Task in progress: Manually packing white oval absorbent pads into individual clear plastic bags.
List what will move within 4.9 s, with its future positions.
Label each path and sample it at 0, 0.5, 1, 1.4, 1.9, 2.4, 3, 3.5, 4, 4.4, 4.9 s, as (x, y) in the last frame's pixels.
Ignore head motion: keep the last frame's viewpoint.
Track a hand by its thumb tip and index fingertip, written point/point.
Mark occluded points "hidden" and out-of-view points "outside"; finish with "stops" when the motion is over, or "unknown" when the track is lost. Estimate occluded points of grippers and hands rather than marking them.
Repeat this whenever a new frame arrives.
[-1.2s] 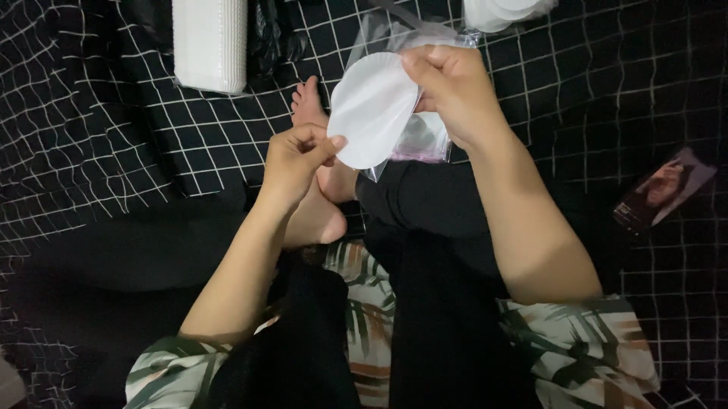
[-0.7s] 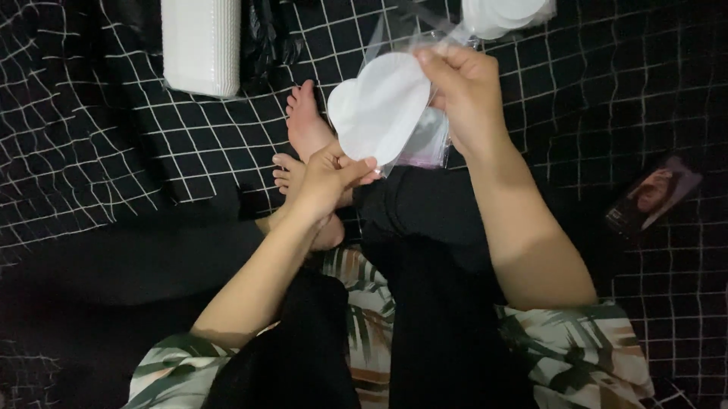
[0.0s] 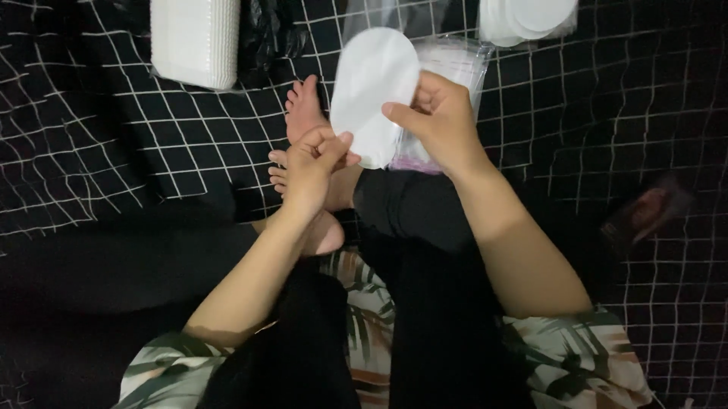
white oval pad in a clear plastic bag: (374, 97) (381, 115) (340, 64) (357, 29) (379, 26) (422, 23) (422, 25) (427, 22) (446, 18) (538, 1) outside
left hand: (348, 137)/(344, 147) (353, 148)/(348, 161) (353, 189)/(338, 174) (270, 268)/(290, 268) (264, 270)/(274, 249) (264, 271)/(271, 248) (262, 270)/(273, 254) (260, 274)/(270, 259) (258, 272)/(270, 248) (258, 265)/(281, 249) (260, 269)/(277, 255)
right hand: (384, 108)/(383, 86) (445, 46)/(403, 55) (396, 110)/(394, 93) (416, 86)/(416, 72) (431, 80)/(431, 66) (469, 58)/(466, 42) (468, 60)/(466, 41) (472, 58)/(472, 41) (487, 49)/(486, 37) (594, 6)/(593, 4) outside

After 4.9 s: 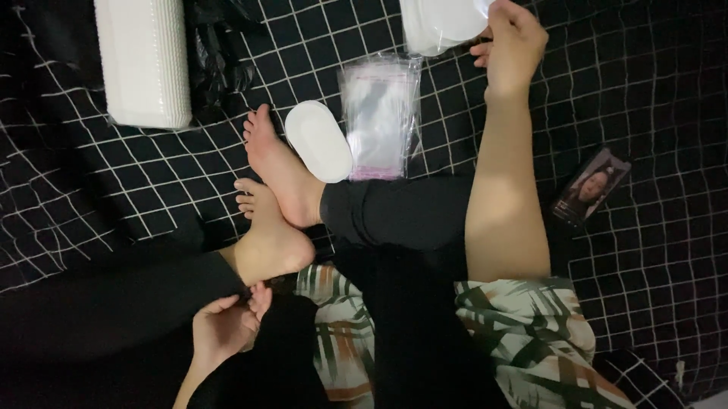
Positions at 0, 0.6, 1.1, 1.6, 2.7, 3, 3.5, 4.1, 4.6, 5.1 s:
empty clear plastic bag with pink strip: (380, 119) (380, 119) (380, 119) (380, 119) (380, 119) (373, 120) (372, 119) (372, 114) stops
left hand: (237, 295)/(254, 280) (238, 294)/(253, 274) (245, 291)/(259, 273) (216, 251)/(236, 233) (231, 184)/(203, 203) stops
right hand: (497, 9)/outside (482, 23)/outside (481, 15)/outside (458, 27)/(460, 9) (387, 87)/(391, 69) (384, 86)/(389, 68) (388, 66)/(384, 66) (380, 65)/(383, 71) (394, 50)/(384, 49) (395, 54)/(384, 48)

